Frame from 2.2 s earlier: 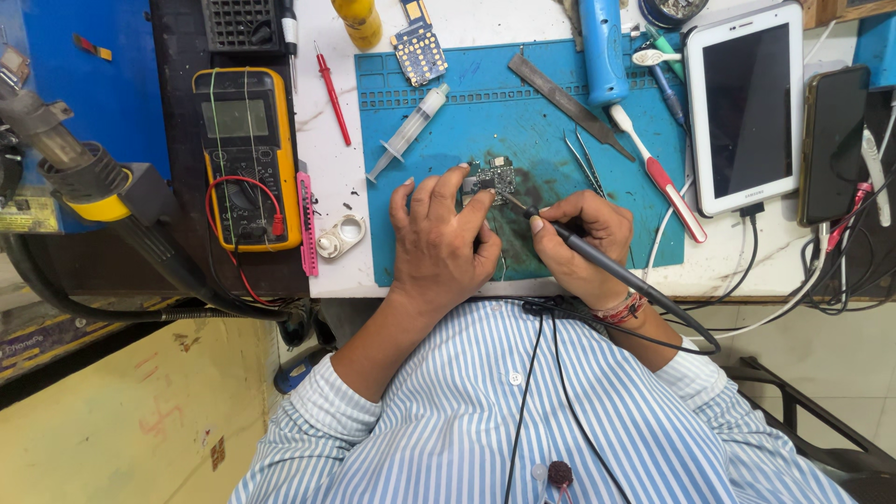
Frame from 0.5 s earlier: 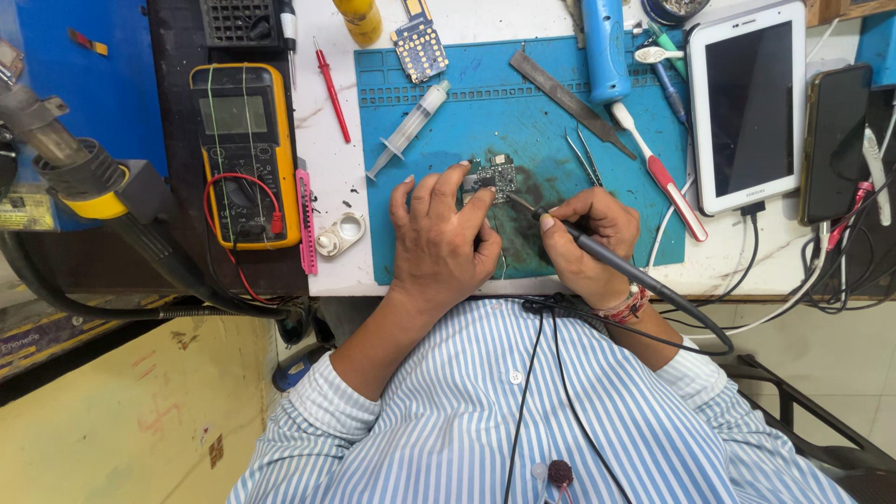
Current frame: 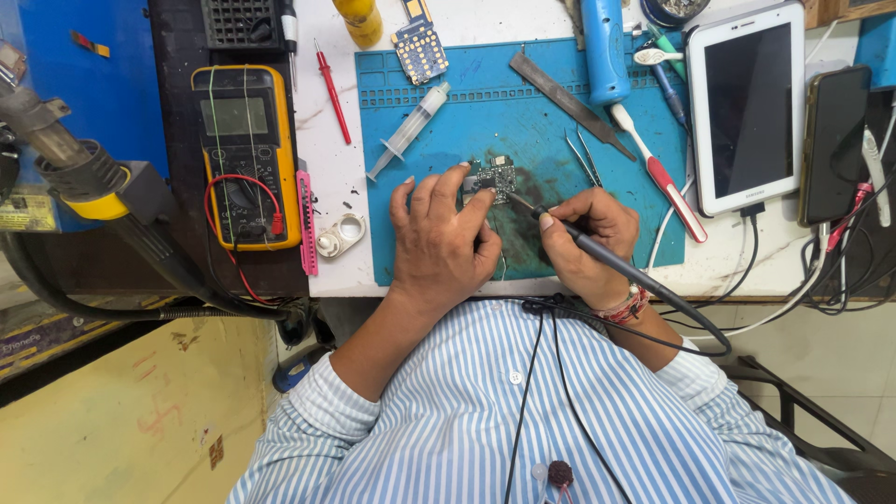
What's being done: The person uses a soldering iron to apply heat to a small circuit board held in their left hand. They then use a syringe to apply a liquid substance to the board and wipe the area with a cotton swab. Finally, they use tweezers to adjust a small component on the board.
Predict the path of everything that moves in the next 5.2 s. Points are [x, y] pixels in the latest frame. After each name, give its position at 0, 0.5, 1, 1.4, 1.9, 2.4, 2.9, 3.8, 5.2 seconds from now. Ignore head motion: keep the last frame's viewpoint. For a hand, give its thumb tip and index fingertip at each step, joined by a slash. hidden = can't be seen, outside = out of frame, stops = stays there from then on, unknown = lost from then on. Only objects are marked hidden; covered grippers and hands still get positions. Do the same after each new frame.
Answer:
black soldering iron: [588, 245] [588, 244] [587, 244] [588, 245] [585, 243] [589, 238] [595, 228] [604, 213] [575, 260]
right hand: [548, 214]/[557, 216] [547, 213]/[556, 215] [548, 214]/[557, 216] [548, 214]/[557, 216] [544, 215]/[554, 215] [547, 213]/[555, 212] [550, 206]/[558, 206] [554, 198]/[560, 197] [539, 234]/[551, 225]

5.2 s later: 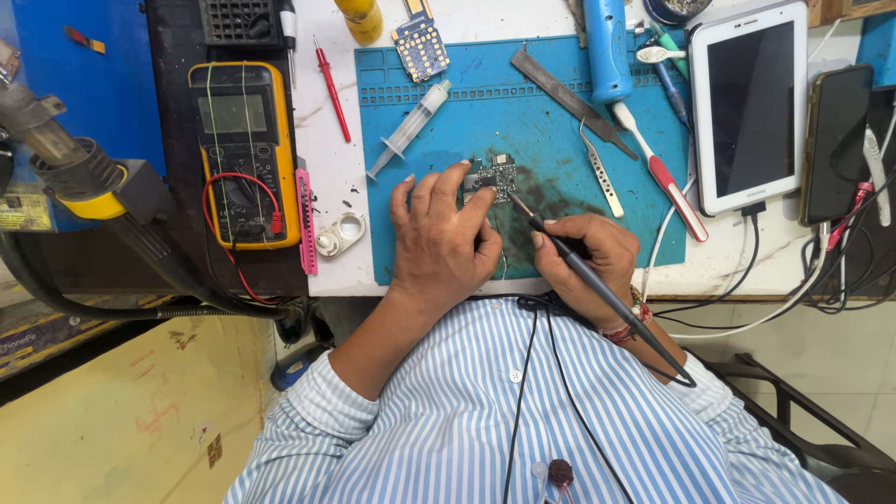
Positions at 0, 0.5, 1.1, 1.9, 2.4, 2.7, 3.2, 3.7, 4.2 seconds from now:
left hand: [486, 225]/[488, 190] [487, 225]/[488, 189] [504, 231]/[491, 196] stops

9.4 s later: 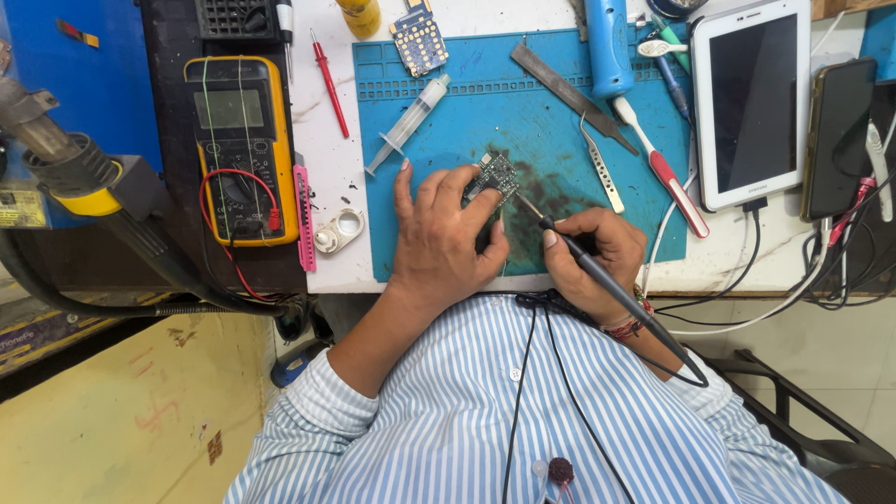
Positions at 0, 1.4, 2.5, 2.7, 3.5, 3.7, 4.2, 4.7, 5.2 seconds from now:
right hand: [550, 231]/[563, 227] [545, 233]/[555, 227] [542, 236]/[554, 230] [542, 236]/[554, 231] [541, 240]/[553, 236] [541, 239]/[554, 234] [541, 243]/[554, 237] stops

